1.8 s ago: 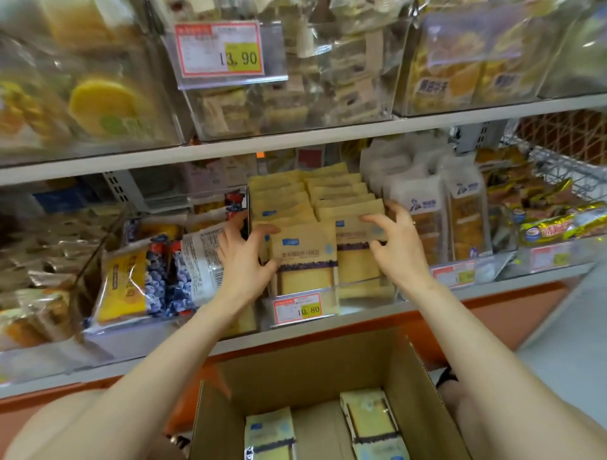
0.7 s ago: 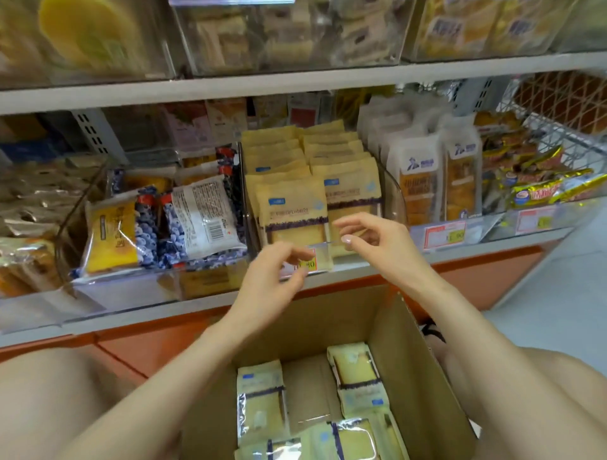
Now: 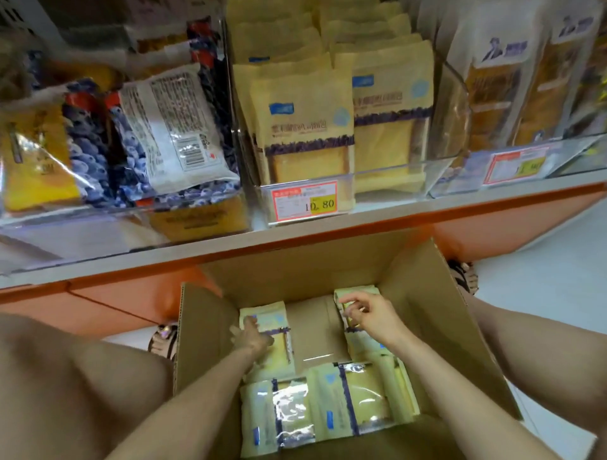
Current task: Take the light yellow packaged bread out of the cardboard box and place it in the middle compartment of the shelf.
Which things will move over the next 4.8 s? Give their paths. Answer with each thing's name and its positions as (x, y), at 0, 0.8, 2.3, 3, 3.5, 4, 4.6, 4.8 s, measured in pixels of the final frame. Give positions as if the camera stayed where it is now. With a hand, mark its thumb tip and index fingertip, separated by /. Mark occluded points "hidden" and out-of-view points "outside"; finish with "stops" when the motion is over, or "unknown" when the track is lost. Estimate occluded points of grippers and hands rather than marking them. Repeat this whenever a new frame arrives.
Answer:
light yellow packaged toast bread: (268, 340) (287, 331) (360, 324) (366, 322) (363, 324) (364, 333) (376, 344) (408, 362)
light yellow packaged toast bread: (356, 396) (356, 396) (353, 398) (346, 383) (325, 365) (341, 378) (299, 364) (294, 358)
left hand: (272, 338)/(257, 321) (285, 350)/(288, 334) (319, 378)/(300, 364) (299, 369)/(310, 358) (303, 339)/(308, 330) (328, 379)/(332, 358) (284, 354)/(303, 325) (288, 335)/(302, 305)
right hand: (352, 313)/(338, 306) (336, 318)/(324, 312) (368, 333)/(367, 306) (371, 323)/(371, 297) (369, 328)/(369, 302) (370, 338)/(367, 311) (369, 322)/(361, 291) (385, 312)/(369, 277)

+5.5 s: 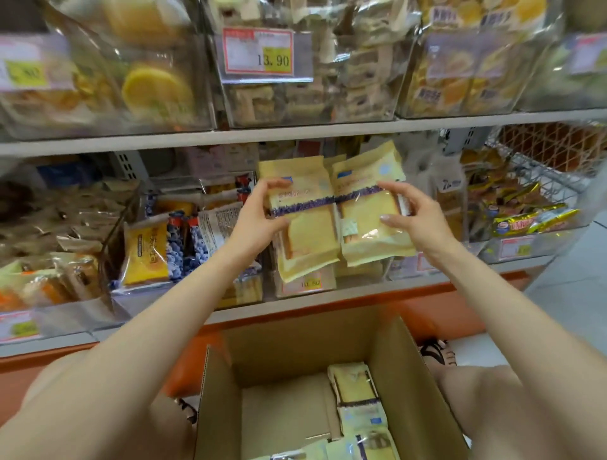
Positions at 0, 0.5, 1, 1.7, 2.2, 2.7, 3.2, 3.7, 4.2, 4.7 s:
light yellow packaged toast bread: (371, 204) (360, 214) (353, 218) (360, 220) (359, 221) (359, 223) (358, 227) (358, 233) stops
light yellow packaged toast bread: (302, 216) (308, 234) (298, 237) (298, 232) (298, 237) (296, 235) (298, 230) (301, 241) (297, 248) (298, 242)
left hand: (289, 219)/(291, 184) (290, 236)/(294, 211) (280, 240)/(278, 216) (319, 269)/(316, 255) (318, 273)/(313, 261) (322, 271)/(316, 252) (300, 237)/(303, 221) (285, 224)/(289, 202) (280, 239)/(285, 228) (342, 352)/(348, 345)
right hand: (380, 220)/(378, 183) (370, 236)/(360, 215) (373, 243)/(362, 225) (337, 244)/(335, 251) (331, 244)/(329, 261) (329, 245)/(327, 247) (316, 238)/(305, 255) (333, 218)/(325, 231) (324, 244)/(315, 242) (363, 300)/(353, 298)

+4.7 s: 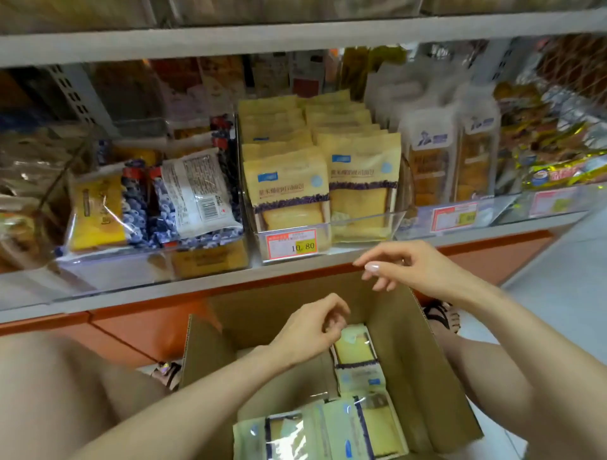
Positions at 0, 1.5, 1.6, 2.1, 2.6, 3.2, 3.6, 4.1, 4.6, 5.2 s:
light yellow packaged toast bread: (282, 438) (316, 396) (324, 395) (353, 365) (352, 362) (379, 306) (365, 175) (270, 116) (277, 123) (271, 117)
light yellow packaged toast bread: hidden (269, 446) (269, 446) (275, 454) (268, 442) (273, 345) (247, 241) (262, 207) (271, 214) (281, 210)
left hand: (340, 323)/(347, 315) (320, 377)/(332, 360) (328, 376)/(336, 355) (269, 454)/(258, 421) (270, 430)/(271, 411) (273, 334)/(269, 305) (248, 222)/(223, 193) (251, 185)/(236, 162) (265, 191)/(248, 171) (277, 184)/(262, 164)
right hand: (366, 266)/(354, 264) (343, 401)/(320, 386) (347, 396)/(324, 389) (364, 368)/(345, 360) (358, 365)/(340, 360) (399, 294)/(385, 281) (393, 169)/(385, 143) (292, 104)/(289, 78) (284, 135)/(287, 107) (289, 90)/(287, 87)

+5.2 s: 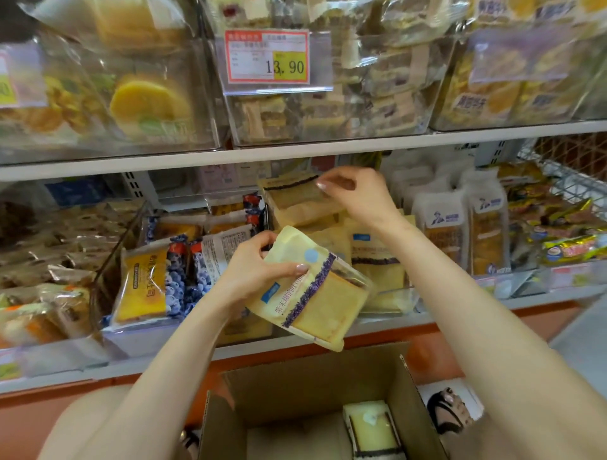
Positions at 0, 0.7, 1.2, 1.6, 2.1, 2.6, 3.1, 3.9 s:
light yellow packaged toast bread: (309, 288) (405, 219) (386, 238) (385, 252) (385, 259) (385, 262) (386, 269) (388, 262)
left hand: (306, 265)/(292, 246) (355, 236)/(338, 214) (362, 271)/(362, 241) (367, 288)/(366, 248) (362, 298)/(374, 263) (357, 296)/(368, 279) (363, 284)/(366, 273) (333, 431)/(340, 424)
right hand: (318, 184)/(315, 180) (415, 238)/(422, 218) (412, 254)/(432, 240) (427, 252)/(429, 235) (424, 286)/(389, 281) (430, 273)/(396, 273) (411, 256)/(422, 260) (379, 454)/(376, 444)

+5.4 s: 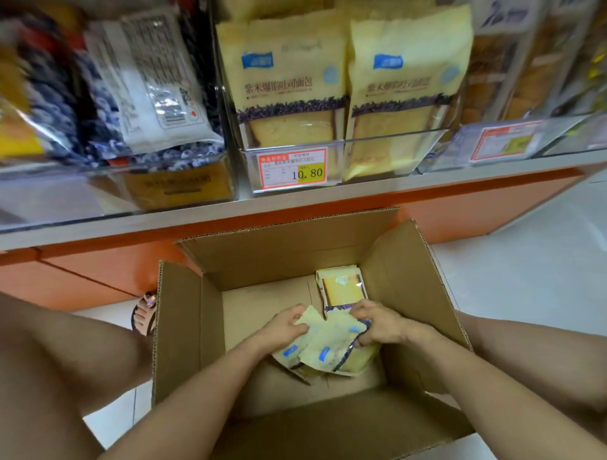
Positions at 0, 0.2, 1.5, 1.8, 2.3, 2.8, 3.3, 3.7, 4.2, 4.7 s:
light yellow packaged toast bread: (340, 345) (331, 338) (446, 241) (470, 123) outside outside outside outside stops
light yellow packaged toast bread: (299, 346) (279, 329) (313, 265) (300, 130) outside outside outside outside stops
left hand: (308, 326)/(314, 319) (290, 295)/(293, 292) (296, 263)/(252, 228) (242, 121)/(197, 73) outside outside outside (380, 209)/(385, 192) (333, 313)/(326, 308) (342, 301)/(341, 306)
right hand: (354, 345)/(349, 329) (342, 335)/(333, 320) (478, 228)/(458, 221) (546, 81)/(579, 42) outside outside outside (415, 153)/(405, 125) (372, 269)/(365, 256) (368, 273)/(362, 262)

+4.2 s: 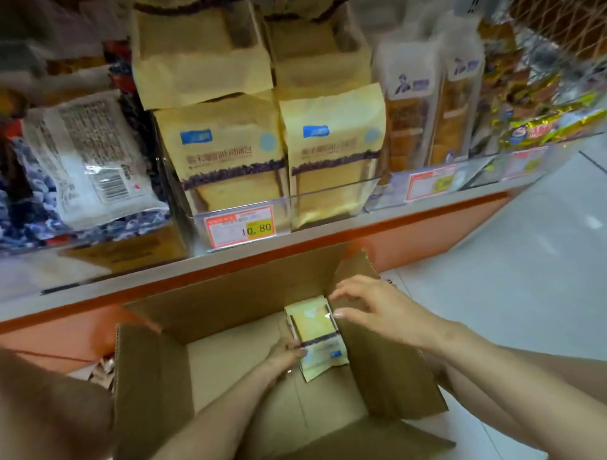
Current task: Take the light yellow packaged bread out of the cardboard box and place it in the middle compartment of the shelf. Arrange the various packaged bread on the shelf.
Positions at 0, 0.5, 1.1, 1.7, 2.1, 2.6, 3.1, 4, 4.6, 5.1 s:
light yellow packaged toast bread: (317, 336) (317, 337) (320, 340) (346, 212) (340, 40) (325, 45) (325, 39) (325, 39) hidden hidden
left hand: (305, 352)/(299, 347) (314, 338)/(314, 343) (324, 321)/(327, 319) (248, 155)/(243, 114) (208, 115)/(204, 82) (81, 96)/(83, 72) outside outside outside outside
right hand: (331, 311)/(326, 296) (329, 313)/(324, 301) (328, 352)/(323, 326) (371, 206)/(375, 186) (376, 42)/(376, 18) (351, 41)/(363, 8) (155, 81)/(135, 48) (22, 201)/outside outside outside

